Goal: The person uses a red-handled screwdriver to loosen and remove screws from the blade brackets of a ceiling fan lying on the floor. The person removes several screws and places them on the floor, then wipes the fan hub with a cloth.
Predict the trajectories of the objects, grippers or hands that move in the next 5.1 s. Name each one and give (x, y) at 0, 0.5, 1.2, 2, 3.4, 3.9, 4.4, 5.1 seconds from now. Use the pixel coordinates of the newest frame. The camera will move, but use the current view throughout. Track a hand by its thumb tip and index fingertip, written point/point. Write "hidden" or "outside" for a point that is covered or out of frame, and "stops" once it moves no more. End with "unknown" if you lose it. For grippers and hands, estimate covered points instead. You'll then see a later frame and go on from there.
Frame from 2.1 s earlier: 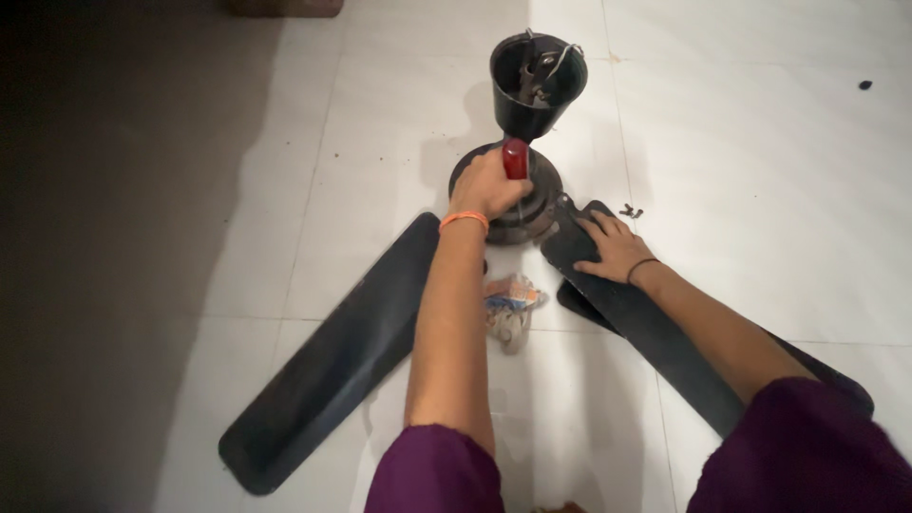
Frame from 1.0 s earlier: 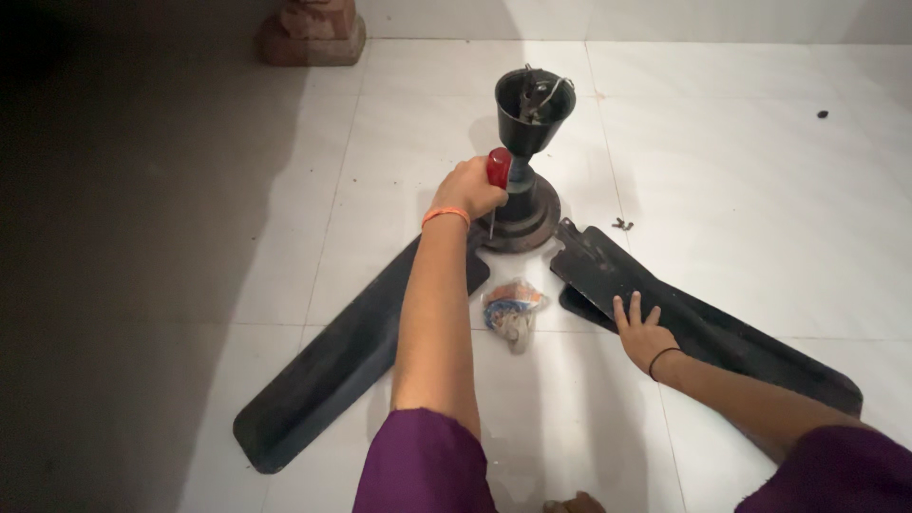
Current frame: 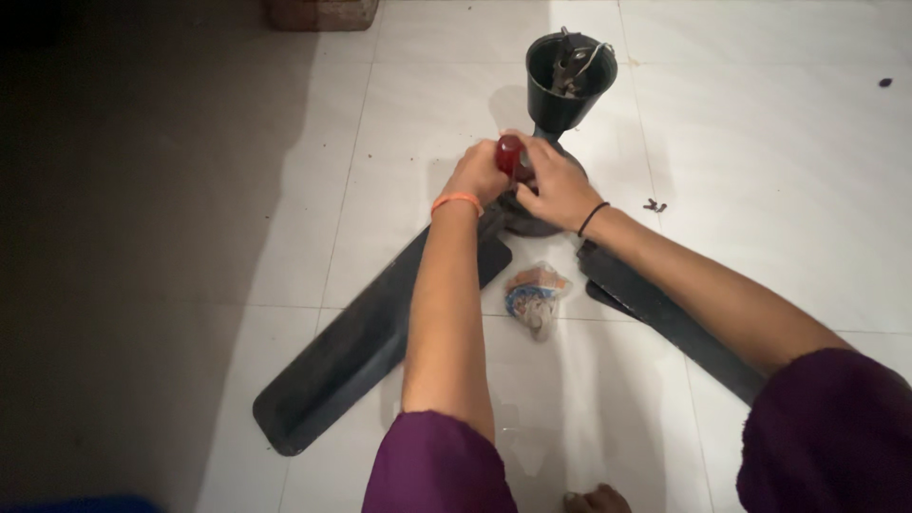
red-handled screwdriver: (509, 161) (513, 161) (513, 159) (509, 164) (526, 187) (526, 170) stops
left hand: (508, 178)/(501, 159) (513, 184)/(509, 169) (513, 183)/(503, 160) (521, 189)/(510, 156) (532, 171)/(528, 151) (537, 169)/(534, 134) (534, 182)/(535, 161) (530, 168)/(532, 151)
right hand: (518, 188)/(510, 133) (512, 170)/(524, 151) (513, 169)/(526, 149) (505, 140)/(516, 137) (519, 156)/(526, 142) (532, 146)/(537, 135) (523, 156)/(525, 148) (527, 159)/(522, 147)

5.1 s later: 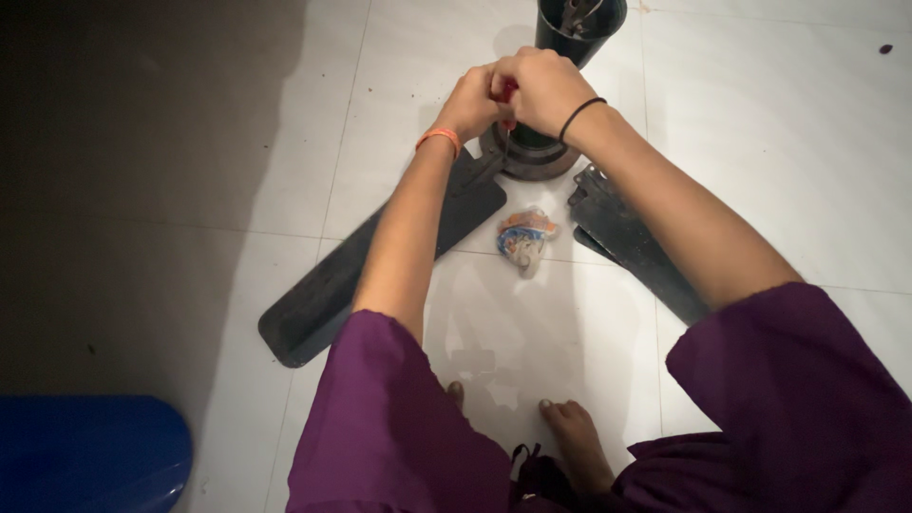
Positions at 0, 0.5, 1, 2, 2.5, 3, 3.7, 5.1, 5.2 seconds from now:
red-handled screwdriver: (509, 114) (512, 113) (507, 106) (514, 124) (507, 115) (472, 95) (472, 83) (492, 90) (491, 92)
left hand: (514, 107)/(517, 89) (508, 114)/(513, 98) (519, 121)/(525, 87) (526, 121)/(526, 108) (505, 123)/(508, 98) (495, 93)/(489, 84) (491, 86)/(482, 80) (506, 104)/(500, 94) (505, 105)/(500, 97)
right hand: (508, 96)/(504, 82) (517, 93)/(506, 88) (513, 88)/(508, 79) (510, 79)/(534, 71) (495, 92)/(513, 80) (503, 81)/(517, 80) (504, 161)/(504, 162) (496, 168)/(498, 162) (498, 166)/(498, 162)

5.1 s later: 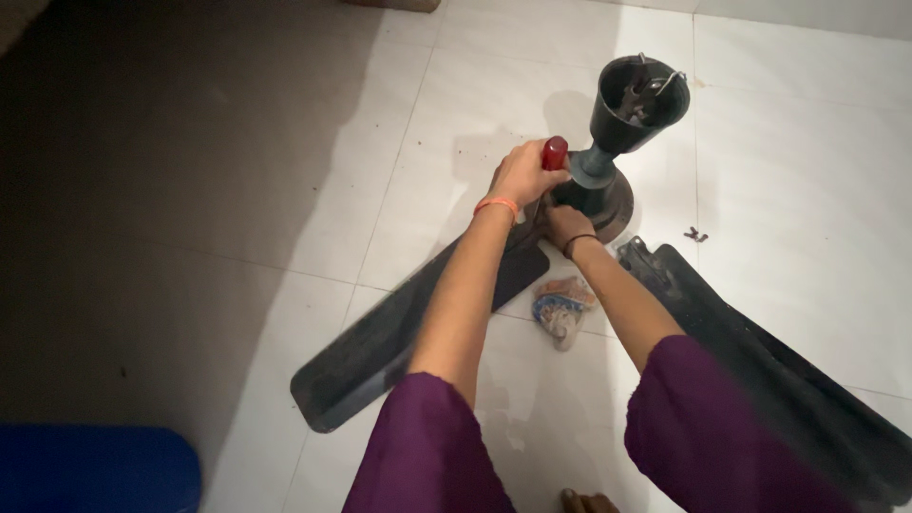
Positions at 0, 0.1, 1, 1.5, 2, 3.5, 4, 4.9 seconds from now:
small dark screw: hidden hidden (674, 229) (698, 230) hidden hidden hidden hidden
left hand: (566, 177)/(560, 167) (565, 178)/(560, 169) (569, 165)/(568, 157) (583, 163)/(584, 149) (574, 171)/(571, 156) (554, 174)/(543, 163) (557, 175)/(551, 162) (555, 174)/(551, 164)
right hand: (542, 227)/(543, 221) (543, 225)/(543, 220) (675, 229)/(674, 227) (701, 228)/(702, 225) (666, 215)/(662, 210) (546, 153)/(541, 138) stops

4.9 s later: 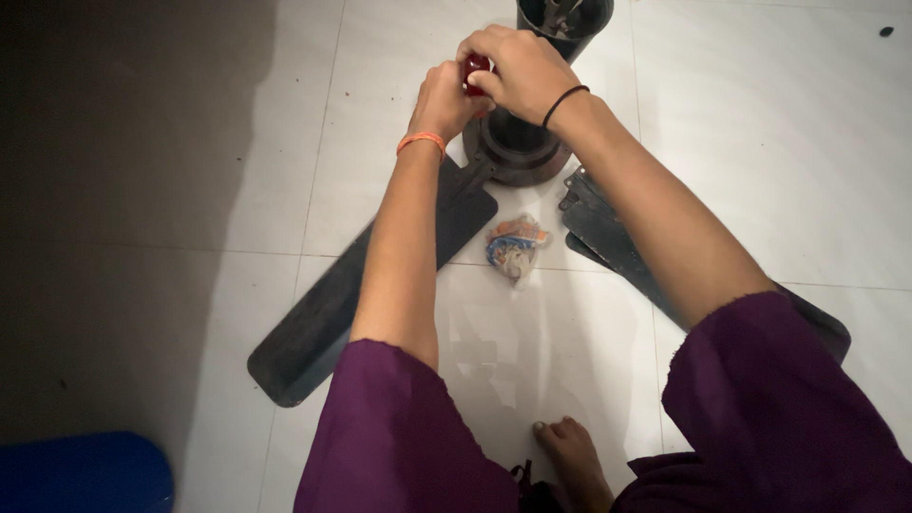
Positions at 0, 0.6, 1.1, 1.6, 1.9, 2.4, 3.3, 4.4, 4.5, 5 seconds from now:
red-handled screwdriver: (476, 91) (477, 92) (479, 93) (475, 96) (480, 105) (481, 90) (479, 109) (478, 109) (482, 118) (484, 114)
left hand: (487, 103)/(481, 93) (489, 106)/(481, 92) (490, 108)/(480, 95) (491, 104)/(479, 87) (493, 110)/(487, 83) (489, 106)/(475, 79) (501, 112)/(499, 86) (499, 107)/(492, 88) stops
right hand: (472, 74)/(465, 56) (473, 77)/(465, 61) (472, 79)/(465, 62) (472, 69)/(471, 59) (483, 66)/(484, 64) (483, 63)/(495, 52) (485, 95)/(487, 87) (485, 99)/(477, 85) stops

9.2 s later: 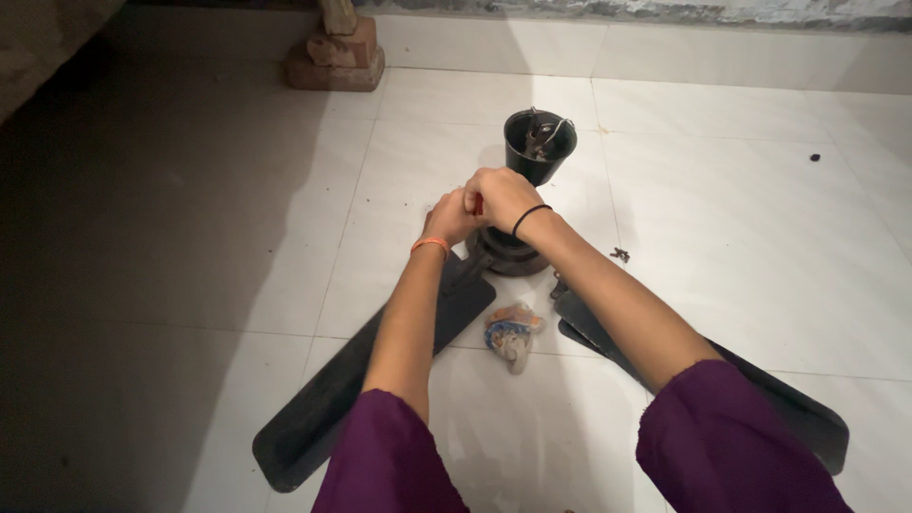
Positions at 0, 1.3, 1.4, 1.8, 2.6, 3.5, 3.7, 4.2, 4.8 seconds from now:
red-handled screwdriver: (477, 212) (471, 208) (472, 211) (462, 198) (470, 183) (507, 209) (520, 207) (537, 223) (464, 259)
left hand: (489, 221)/(478, 210) (490, 216)/(477, 205) (491, 218)/(478, 204) (478, 204)/(466, 187) (480, 189)/(471, 174) (519, 218)/(508, 205) (529, 218)/(520, 207) (541, 231)/(532, 220) (463, 259)/(469, 254)
right hand: (481, 212)/(475, 206) (468, 197)/(468, 187) (467, 181)/(469, 174) (484, 169)/(472, 182) (482, 241)/(481, 239) (637, 253)/(634, 254) (630, 248)/(624, 250) (627, 251)/(624, 250) (498, 225)/(490, 240)

